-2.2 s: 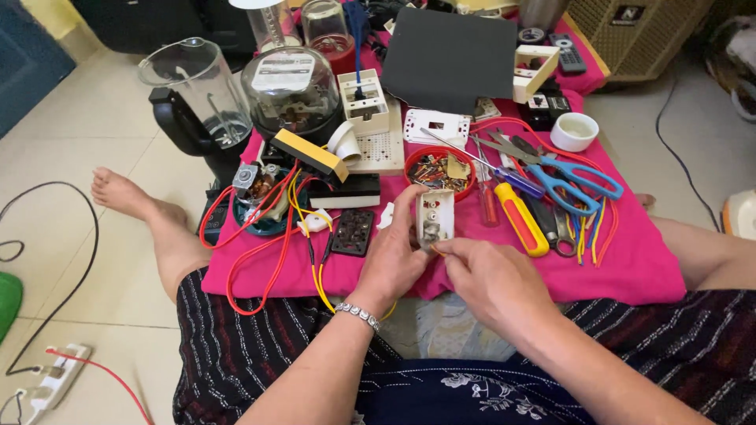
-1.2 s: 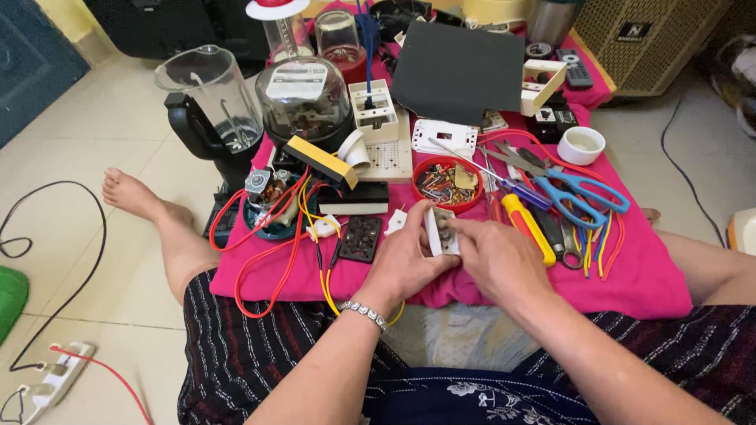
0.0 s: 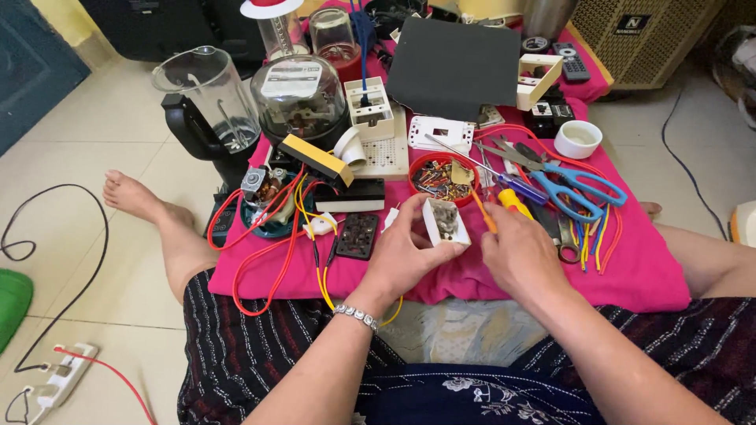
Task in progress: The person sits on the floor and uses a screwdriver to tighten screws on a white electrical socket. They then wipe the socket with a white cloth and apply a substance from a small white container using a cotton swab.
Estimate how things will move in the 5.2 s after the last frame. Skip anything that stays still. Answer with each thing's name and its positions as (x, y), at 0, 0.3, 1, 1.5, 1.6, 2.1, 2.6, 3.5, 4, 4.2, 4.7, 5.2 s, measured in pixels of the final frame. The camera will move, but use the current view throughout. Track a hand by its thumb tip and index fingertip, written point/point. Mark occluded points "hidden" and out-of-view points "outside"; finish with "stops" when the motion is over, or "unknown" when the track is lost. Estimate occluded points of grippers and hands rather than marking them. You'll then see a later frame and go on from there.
white socket housing: (445, 223) (457, 237) (457, 227) (462, 230) (465, 229) (467, 228) (452, 215) (449, 217) (455, 221) (440, 215) (438, 221) (426, 207)
small grey dirty wad: (444, 220) (461, 236) (492, 197) (456, 202) (458, 201) (487, 197) (458, 195) hidden hidden hidden (452, 214) (451, 198)
small orange screwdriver: (484, 214) (479, 225) (463, 260) stops
left hand: (461, 255)/(430, 198) (467, 275)/(449, 206) (473, 257)/(442, 196) (475, 262)/(447, 200) (478, 265)/(449, 201) (482, 262)/(455, 203) (472, 248)/(438, 188) (461, 253)/(443, 183) (471, 262)/(449, 190) (445, 252)/(436, 181) (408, 176)/(439, 212) (398, 172)/(428, 197)
right hand: (487, 235)/(483, 209) (463, 225)/(463, 210) (510, 200)/(504, 191) (462, 205)/(452, 193) (463, 205)/(454, 195) (492, 190)/(489, 180) (468, 193)/(464, 185) (460, 202)/(459, 197) (459, 206)/(458, 205) (447, 236)/(446, 235) (460, 210)/(449, 205) (459, 199)/(458, 188)

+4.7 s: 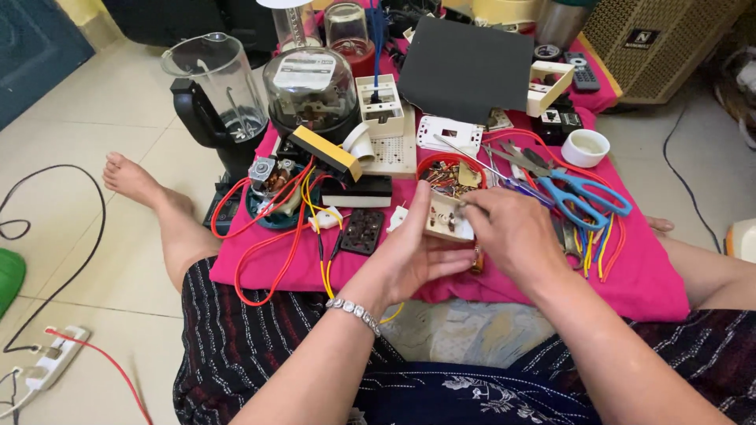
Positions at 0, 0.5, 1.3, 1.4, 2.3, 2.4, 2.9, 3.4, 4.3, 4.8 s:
white socket housing: (448, 218) (436, 205) (453, 212) (452, 212) (442, 200) (447, 198) (446, 203) (440, 202) (429, 194) (439, 193)
small grey dirty wad: (461, 213) (461, 197) (454, 201) (454, 203) hidden hidden hidden hidden hidden (446, 207)
left hand: (422, 172)/(447, 210) (412, 167)/(437, 195) (435, 172)/(454, 191) (440, 176)/(453, 190) (455, 183)/(460, 185) (464, 185)/(468, 186) (479, 186)/(465, 186) (468, 191)/(461, 174) (451, 178)/(453, 164) (418, 146)/(450, 145)
right hand: (470, 210)/(458, 203) (469, 198)/(468, 188) (460, 203)/(471, 194) (451, 201)/(463, 202) (460, 209)/(458, 201) (460, 200)/(468, 199) (452, 212)/(463, 213) (446, 215)/(434, 223) (430, 208)/(433, 215) (448, 216)/(449, 212)

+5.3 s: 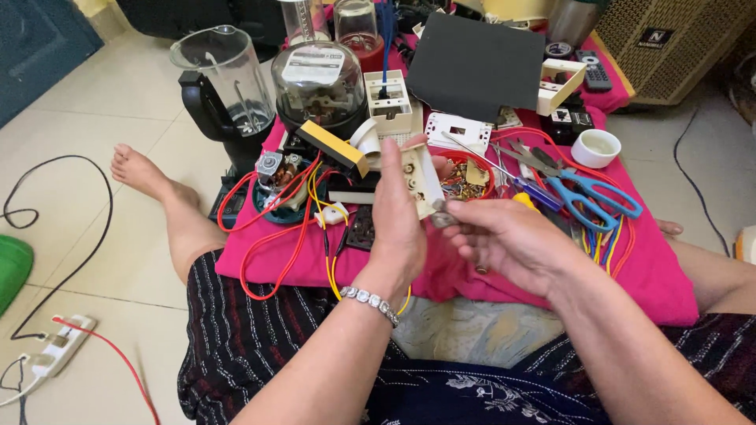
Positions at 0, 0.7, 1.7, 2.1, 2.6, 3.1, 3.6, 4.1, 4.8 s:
white socket housing: (421, 179) (418, 172) (413, 184) (414, 193) (414, 187) (410, 176) (454, 202) (450, 192) (454, 182)
small grey dirty wad: (442, 216) (427, 209) (466, 181) (446, 186) (451, 186) (422, 209) (452, 162) (493, 159) (490, 158)
left hand: (379, 143)/(424, 135) (375, 128)/(424, 123) (349, 167)/(402, 150) (352, 177)/(407, 171) (349, 159)/(406, 162) (365, 140)/(422, 148) (435, 132)/(458, 176) (413, 149)/(463, 147) (407, 135)/(451, 146)
right hand: (450, 204)/(443, 216) (437, 214)/(434, 206) (487, 175)/(485, 162) (453, 188)/(454, 177) (465, 191)/(463, 177) (424, 203)/(425, 197) (464, 160)/(457, 146) (502, 150)/(491, 141) (499, 151)/(491, 144)

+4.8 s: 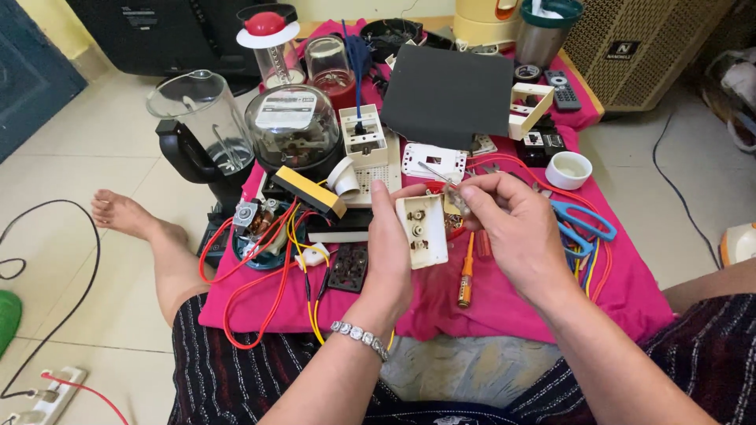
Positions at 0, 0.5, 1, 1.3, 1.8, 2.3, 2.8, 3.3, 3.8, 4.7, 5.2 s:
white socket housing: (422, 230) (425, 233) (419, 233) (417, 230) (409, 238) (427, 258) (427, 265) stops
small grey dirty wad: (459, 199) (453, 207) (465, 208) (459, 216) (463, 218) (490, 220) (528, 204) hidden hidden (576, 201) (576, 201)
left hand: (375, 181)/(422, 186) (386, 189)/(430, 199) (381, 200)/(423, 206) (389, 201)/(420, 206) (392, 212)/(411, 218) (428, 250)/(406, 235) (431, 255)/(410, 238) (427, 244)/(419, 239) (436, 247)/(422, 234) (415, 185)/(398, 156) (472, 203)/(460, 159)
right hand: (467, 193)/(460, 185) (461, 216)/(461, 193) (480, 208)/(468, 191) (466, 216)/(461, 194) (472, 228)/(463, 207) (504, 223)/(503, 215) (541, 209)/(541, 200) (633, 159)/(551, 151) (522, 180)/(514, 181) (441, 218)/(416, 195) (478, 191)/(465, 169)

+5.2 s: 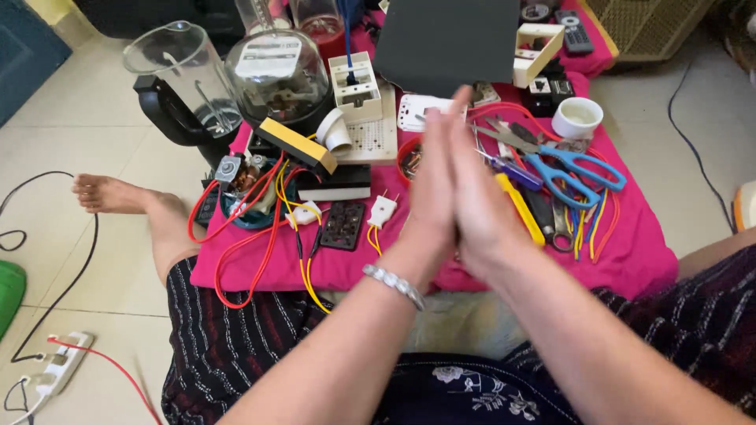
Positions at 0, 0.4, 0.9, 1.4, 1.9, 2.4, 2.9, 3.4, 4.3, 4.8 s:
steel tumbler with teal rim: outside outside outside outside outside outside outside (495, 18) outside outside
left hand: (456, 148)/(444, 101) (392, 118)/(407, 127) (444, 10)/(456, 29) outside outside outside (492, 20)/(490, 27) outside outside outside
right hand: (458, 128)/(448, 111) (464, 117)/(450, 119) (558, 9)/(559, 8) outside outside outside (497, 45)/(501, 38) (512, 14)/(525, 50) (524, 8)/(510, 7) outside

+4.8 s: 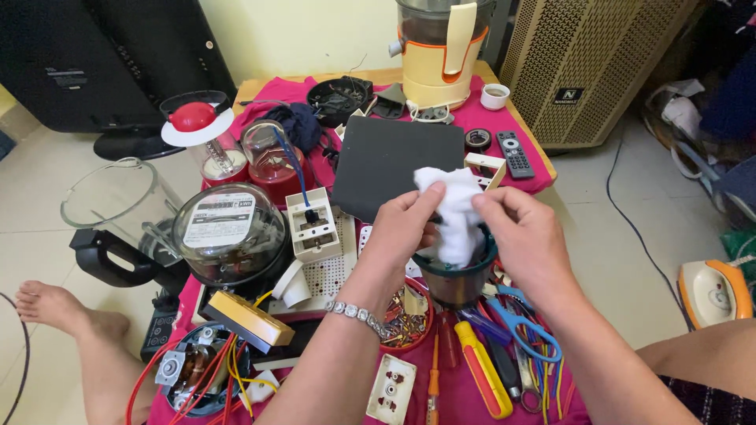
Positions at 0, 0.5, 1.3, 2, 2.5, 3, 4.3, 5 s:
steel tumbler with teal rim: (456, 270) (456, 270) (456, 270) (456, 270) (456, 270) (456, 270) (456, 270) (427, 234)
white cotton wad: (454, 213) (465, 205) (483, 212) (476, 196) (471, 187) (501, 201) (523, 180) (482, 236)
left hand: (444, 189)/(437, 203) (457, 208)/(457, 222) (462, 208)/(462, 220) (462, 199)/(455, 217) (462, 206)/(454, 226) (477, 248)/(479, 253) (449, 212)/(458, 203) (450, 245)/(432, 253)
right hand: (481, 205)/(473, 204) (492, 179)/(494, 175) (475, 197)/(480, 205) (467, 185)/(475, 197) (461, 188)/(467, 201) (526, 140)/(536, 162) (506, 169)/(516, 189) (462, 216)/(475, 237)

